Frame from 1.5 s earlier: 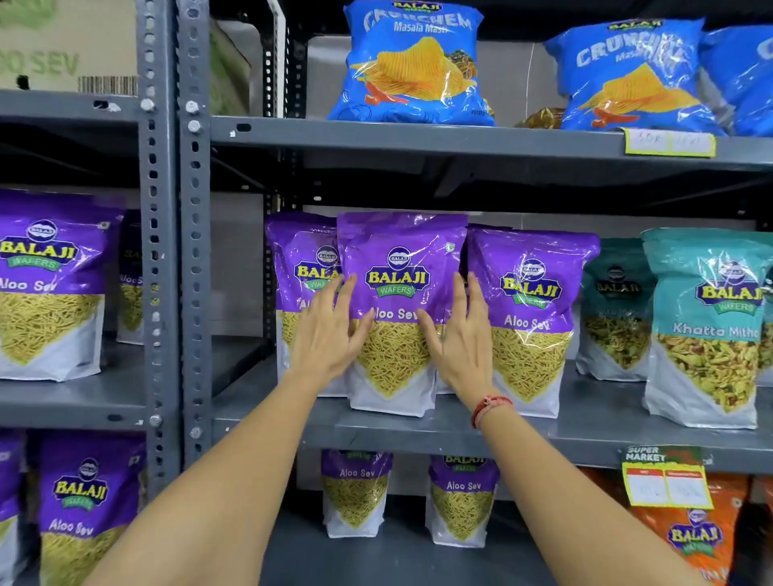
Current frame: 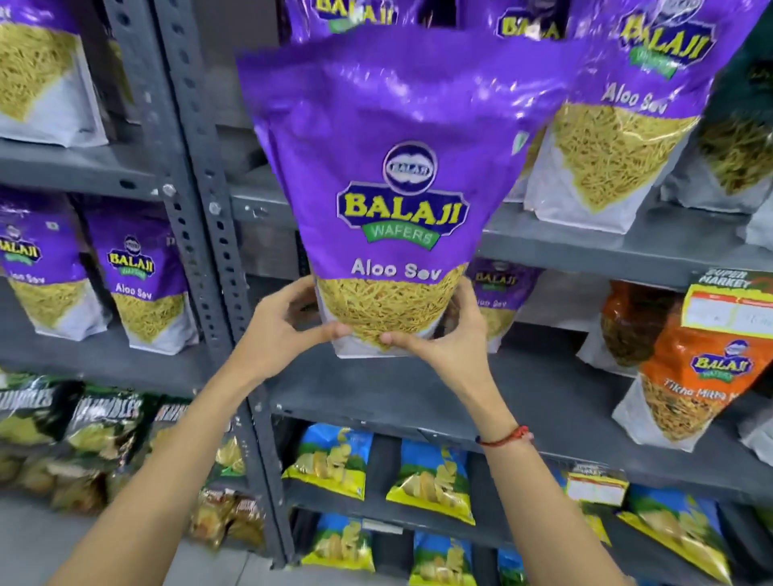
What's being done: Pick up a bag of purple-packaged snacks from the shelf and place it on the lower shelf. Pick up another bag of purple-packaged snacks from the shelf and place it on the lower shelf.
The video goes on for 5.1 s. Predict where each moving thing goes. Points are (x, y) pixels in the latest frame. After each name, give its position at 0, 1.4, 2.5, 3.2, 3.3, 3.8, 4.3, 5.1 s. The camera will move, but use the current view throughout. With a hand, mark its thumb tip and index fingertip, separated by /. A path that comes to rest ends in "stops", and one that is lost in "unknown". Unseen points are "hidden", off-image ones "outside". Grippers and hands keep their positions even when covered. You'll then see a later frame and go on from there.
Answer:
purple Balaji Aloo Sev bag: (399, 205) (374, 318) stops
purple Balaji Aloo Sev bag: (630, 103) (630, 103) (648, 89) (649, 247) (618, 277) (511, 348) (506, 345) (503, 354)
left hand: (351, 327)/(346, 284) (401, 324)/(397, 312) (594, 206)/(556, 155) (565, 357)/(535, 263) (540, 378)/(517, 295) (477, 417)/(462, 364) (481, 404)/(466, 360) (501, 171)/(502, 146)
right hand: (382, 333)/(430, 275) (421, 303)/(430, 290) (648, 137)/(638, 167) (627, 326)/(644, 306) (594, 355)/(616, 332) (494, 406)/(520, 379) (499, 392)/(519, 374) (575, 168)/(593, 153)

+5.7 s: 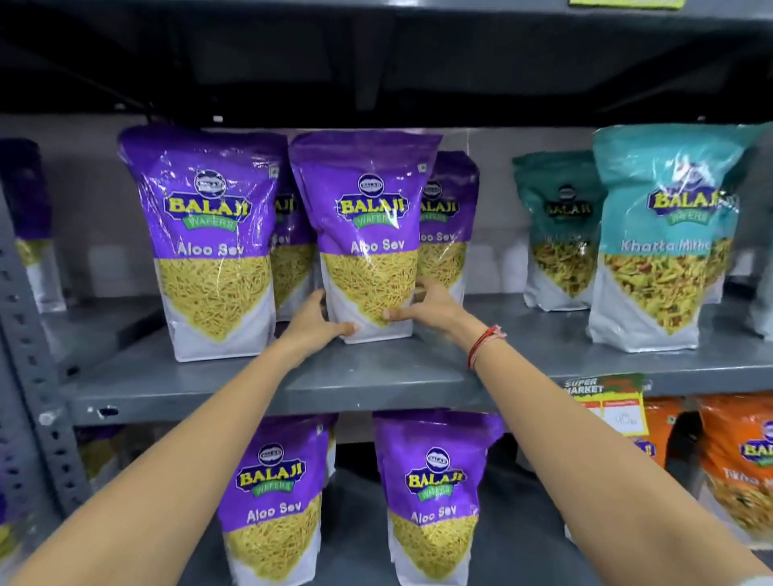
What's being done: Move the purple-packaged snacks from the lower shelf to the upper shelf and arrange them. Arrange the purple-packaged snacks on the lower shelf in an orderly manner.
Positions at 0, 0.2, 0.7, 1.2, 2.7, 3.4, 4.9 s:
purple Balaji Aloo Sev bag: (367, 236) (370, 232) (444, 234) (447, 242) (457, 261) stops
purple Balaji Aloo Sev bag: (211, 242) (211, 242) (211, 242) (211, 242) (231, 250) (251, 250) (245, 288)
left hand: (360, 330)/(332, 295) (362, 320)/(342, 292) (425, 330)/(402, 292) (416, 347)/(411, 321) (210, 332)/(195, 302) (216, 346)/(214, 311) (260, 577)/(245, 525)
right hand: (383, 320)/(400, 287) (392, 309)/(413, 282) (458, 320)/(489, 288) (464, 351)/(476, 314) (216, 341)/(246, 294) (240, 350)/(278, 302) (290, 566)/(309, 503)

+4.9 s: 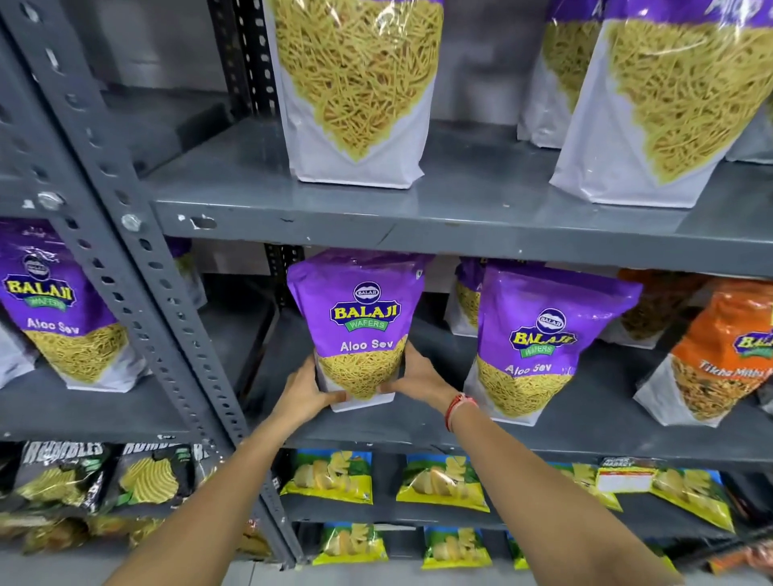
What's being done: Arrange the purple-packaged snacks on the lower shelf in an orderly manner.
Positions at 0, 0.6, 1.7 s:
left hand: (350, 396)/(329, 353) (340, 399)/(331, 363) (498, 408)/(476, 367)
right hand: (377, 391)/(388, 342) (367, 394)/(392, 356) (525, 412)/(543, 375)

